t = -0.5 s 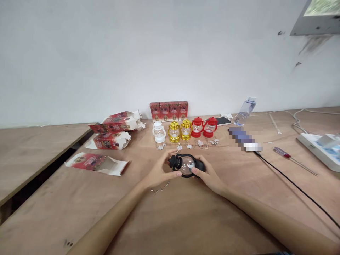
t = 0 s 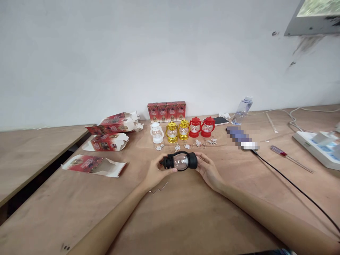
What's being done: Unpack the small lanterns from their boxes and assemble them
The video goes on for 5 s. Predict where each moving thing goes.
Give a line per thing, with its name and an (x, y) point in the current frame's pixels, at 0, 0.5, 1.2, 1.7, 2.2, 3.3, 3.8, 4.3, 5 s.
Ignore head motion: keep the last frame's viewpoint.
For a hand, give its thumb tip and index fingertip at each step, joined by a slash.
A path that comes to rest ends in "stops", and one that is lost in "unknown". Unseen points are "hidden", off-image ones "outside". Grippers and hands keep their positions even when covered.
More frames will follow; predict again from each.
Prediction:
black lantern: (180, 161) (177, 163) (180, 167) (178, 167) (172, 158) (159, 155) (161, 158) stops
left hand: (178, 170)/(172, 160) (178, 173)/(174, 157) (179, 178)/(178, 160) (178, 177)/(176, 160) (170, 162)/(166, 156) (151, 151)/(153, 152) (153, 157)/(156, 152) (154, 161)/(155, 152) (154, 163)/(154, 154)
right hand: (197, 157)/(194, 156) (193, 162)/(194, 164) (193, 165)/(191, 160) (191, 168)/(190, 160) (193, 168)/(193, 154) (172, 163)/(170, 163) (175, 156)/(173, 157) (171, 160)/(173, 157) (170, 162)/(173, 161)

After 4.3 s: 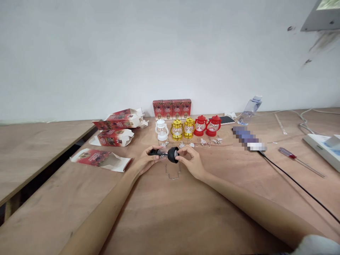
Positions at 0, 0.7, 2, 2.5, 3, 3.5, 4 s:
black lantern: (166, 154) (166, 156) (165, 160) (160, 170) (159, 173) stops
left hand: (159, 158)/(160, 149) (159, 160)/(159, 151) (159, 161)/(159, 153) (150, 166)/(155, 159) (149, 169)/(156, 163) stops
right hand: (176, 157)/(178, 155) (175, 159)/(178, 158) (173, 164)/(178, 163) (172, 150)/(166, 148) (171, 140)/(166, 139) (173, 147)/(166, 143) (192, 142)/(184, 143)

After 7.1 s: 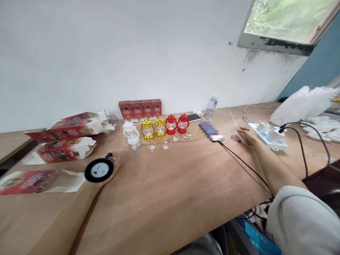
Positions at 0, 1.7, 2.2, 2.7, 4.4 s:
opened empty red box: (40, 181) (40, 181) (40, 181) (40, 181) outside
small white battery cover: hidden hidden (119, 193) (120, 199) (116, 203)

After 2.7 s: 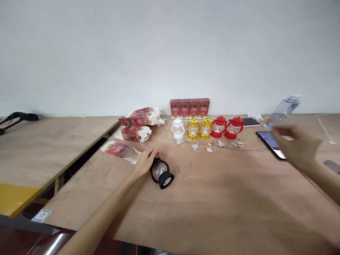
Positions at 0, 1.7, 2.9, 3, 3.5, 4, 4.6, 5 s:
black lantern: (161, 173) (159, 174) (162, 177) (165, 170) (176, 158) (174, 160) (175, 162) (176, 163)
opened empty red box: (122, 151) (102, 112) (123, 151) stops
left hand: (158, 150)/(160, 155) (113, 131)/(111, 121) (159, 182)/(170, 170) (162, 176)/(173, 163) (174, 158)/(177, 151) (174, 161)/(174, 155) (174, 160)/(175, 159) (172, 160)/(175, 159)
right hand: (272, 134)/(271, 131) (185, 166)/(184, 170) (176, 184)/(175, 184) (177, 182)/(176, 182) (184, 162)/(185, 158) (181, 167)/(183, 164) (183, 163)/(184, 164) (183, 164)/(185, 166)

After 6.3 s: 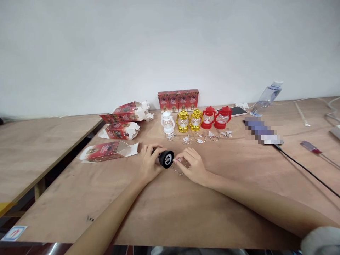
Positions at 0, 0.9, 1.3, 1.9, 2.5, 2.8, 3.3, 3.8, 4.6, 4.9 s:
left hand: (166, 158)/(166, 150) (167, 158)/(167, 151) (167, 158)/(167, 153) (168, 158)/(166, 151) (169, 157)/(166, 151) (167, 157)/(163, 150) (163, 155)/(162, 149) (165, 157)/(175, 160) (165, 153)/(162, 146) (164, 153)/(164, 146)
right hand: (176, 160)/(176, 163) (170, 163)/(172, 165) (171, 163)/(173, 166) (171, 161)/(173, 164) (173, 161)/(174, 163) (173, 161)/(175, 163) (179, 154)/(180, 156) (179, 167)/(173, 155) (170, 158)/(165, 156) (169, 160)/(164, 160)

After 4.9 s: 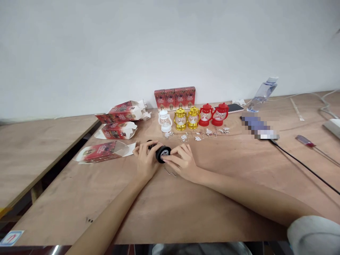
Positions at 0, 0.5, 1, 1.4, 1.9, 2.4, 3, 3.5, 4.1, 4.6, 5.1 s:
black lantern: (161, 152) (159, 152) (152, 149) (154, 145) (166, 136) (167, 140) stops
bent wire handle: (171, 174) (171, 174) (171, 174) (171, 174) (171, 174) (171, 174) (171, 160) stops
closed red lantern box: (190, 97) (190, 97) (190, 97) (190, 97) (190, 97) (190, 97) (190, 97) (190, 97) (189, 97) (190, 98) (205, 72)
left hand: (162, 152)/(162, 145) (162, 152)/(165, 147) (150, 149)/(156, 146) (157, 148)/(166, 144) (175, 143)/(187, 141) (170, 174)/(163, 155) (170, 163)/(159, 149) (167, 161)/(157, 147) (217, 188)/(224, 170) unknown
right hand: (167, 158)/(162, 159) (170, 157)/(166, 160) (173, 161)/(174, 162) (179, 177)/(180, 173) (178, 173)/(182, 173) (178, 170)/(182, 171) (177, 163)/(181, 157) (177, 160)/(179, 154) (194, 91)/(189, 79) (189, 99)/(189, 86) (214, 70)/(220, 68)

